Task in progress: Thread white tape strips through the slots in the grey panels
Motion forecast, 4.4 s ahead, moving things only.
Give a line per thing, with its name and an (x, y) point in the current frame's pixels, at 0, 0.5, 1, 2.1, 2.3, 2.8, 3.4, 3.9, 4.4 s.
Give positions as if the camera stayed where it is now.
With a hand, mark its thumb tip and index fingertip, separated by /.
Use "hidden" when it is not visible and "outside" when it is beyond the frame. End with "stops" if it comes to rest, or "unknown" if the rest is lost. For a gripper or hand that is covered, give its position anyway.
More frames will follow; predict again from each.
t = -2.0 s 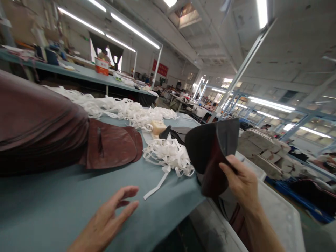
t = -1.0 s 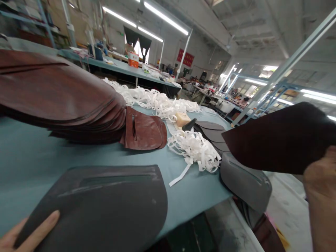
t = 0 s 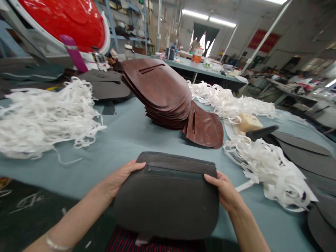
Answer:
grey slotted panel with brown backing: (167, 196) (164, 204) (170, 206) (168, 204) (168, 206) (166, 201) (171, 194) (168, 199) (168, 199)
white tape strip: (245, 185) (245, 185) (245, 185) (245, 185) (245, 185) (245, 185) (245, 185) (239, 185) (206, 173)
left hand: (148, 167)/(152, 163) (129, 175)/(137, 180) (142, 175)/(148, 176) (143, 166)/(144, 158) (136, 163)/(141, 154) (136, 182)/(148, 174) (141, 176)/(146, 174) (231, 196)/(236, 188) (186, 180)/(196, 180)
right hand: (206, 175)/(201, 171) (214, 194)/(208, 187) (212, 197)/(211, 194) (202, 180)/(211, 173) (213, 179)/(219, 173) (199, 183)/(203, 178) (244, 192)/(240, 180) (242, 190)/(235, 184) (258, 184)/(252, 170)

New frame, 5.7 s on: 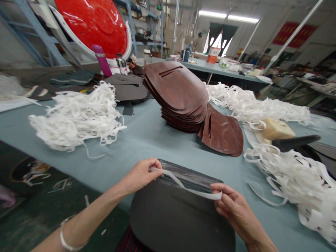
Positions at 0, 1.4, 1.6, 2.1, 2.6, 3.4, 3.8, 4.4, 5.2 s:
white tape strip: (185, 188) (191, 171) (192, 172) (191, 172) (190, 172) (192, 179) (193, 181) (188, 184) (196, 179)
left hand: (163, 172)/(161, 173) (161, 162)/(158, 167) (162, 163)/(158, 167) (162, 162)/(157, 167) (160, 162)/(159, 163) (162, 168)/(162, 152) (161, 164)/(166, 164) (162, 168)/(167, 166) (121, 139)/(122, 129)
right hand: (221, 191)/(211, 188) (220, 180)/(221, 189) (220, 180)/(222, 189) (220, 181)/(222, 189) (220, 183)/(222, 187) (175, 164)/(172, 156) (172, 166)/(167, 166) (227, 203)/(217, 199) unknown

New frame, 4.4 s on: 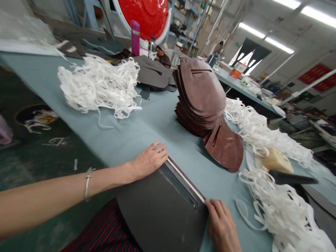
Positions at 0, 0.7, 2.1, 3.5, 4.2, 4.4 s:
white tape strip: (185, 180) (193, 177) stops
white tape strip: hidden hidden (161, 145) (182, 191) (181, 189) (183, 187)
left hand: (163, 158)/(168, 158) (137, 118)/(141, 110) (163, 133)/(162, 136) (168, 174)/(166, 179) (164, 167)/(164, 165) (163, 165)/(162, 166)

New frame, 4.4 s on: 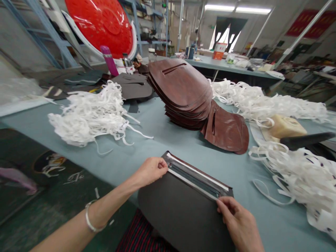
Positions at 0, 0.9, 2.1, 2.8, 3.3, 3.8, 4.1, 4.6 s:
grey slotted panel with brown backing: (184, 206) (184, 206) (184, 206) (171, 166) (175, 193) (173, 199) stops
white tape strip: (198, 172) (198, 172) (198, 172) (190, 158) (194, 169) (191, 168) stops
white tape strip: (192, 185) (193, 183) (188, 181) (181, 168) (177, 169) (192, 185) (183, 177) (180, 174)
left hand: (166, 169)/(166, 171) (168, 172)/(172, 170) (180, 190)/(196, 183) (161, 154)/(165, 141) (164, 164)/(163, 158) (163, 165)/(169, 161) (163, 167)/(168, 162) (170, 176)/(173, 165)
right hand: (217, 200)/(216, 204) (223, 199)/(222, 206) (216, 199)/(208, 189) unknown

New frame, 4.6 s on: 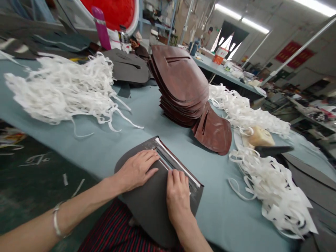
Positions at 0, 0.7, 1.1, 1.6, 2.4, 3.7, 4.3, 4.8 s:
grey slotted panel with brown backing: (158, 193) (165, 168) (164, 166) (167, 164) stops
white tape strip: (178, 162) (180, 182) (142, 180) (154, 179) stops
white tape strip: (167, 167) (170, 171) (163, 172) (161, 166) stops
white tape strip: hidden hidden hidden hidden (156, 177) (160, 178) (157, 168) (155, 168)
left hand: (156, 168)/(161, 157) (166, 153)/(173, 153) (136, 127)/(148, 124) (134, 137)/(137, 140) (130, 166)/(130, 169) (122, 181)/(141, 169) (144, 176)/(149, 163) (141, 170)/(143, 161)
right hand: (172, 181)/(169, 172) (143, 200)/(132, 191) (145, 157)/(138, 157) (137, 139)/(136, 134) (180, 187)/(180, 193) (187, 189)/(187, 194) (170, 181)/(164, 174) (174, 171)/(171, 174)

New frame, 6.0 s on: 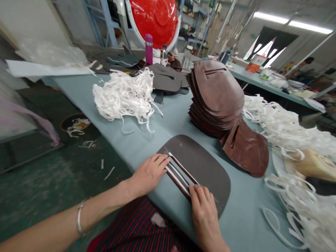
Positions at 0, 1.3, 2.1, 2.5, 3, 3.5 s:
white tape strip: (180, 176) (187, 184) (182, 178) stops
left hand: (166, 170)/(172, 160) (167, 171)/(174, 166) (193, 204)/(200, 203) (193, 204)/(205, 201) (194, 203)/(205, 202) (197, 213)/(205, 209)
right hand: (194, 197)/(189, 187) (209, 211)/(207, 209) (207, 205)/(205, 210) (211, 214)/(204, 210) (211, 220)/(202, 206) (213, 220)/(205, 211)

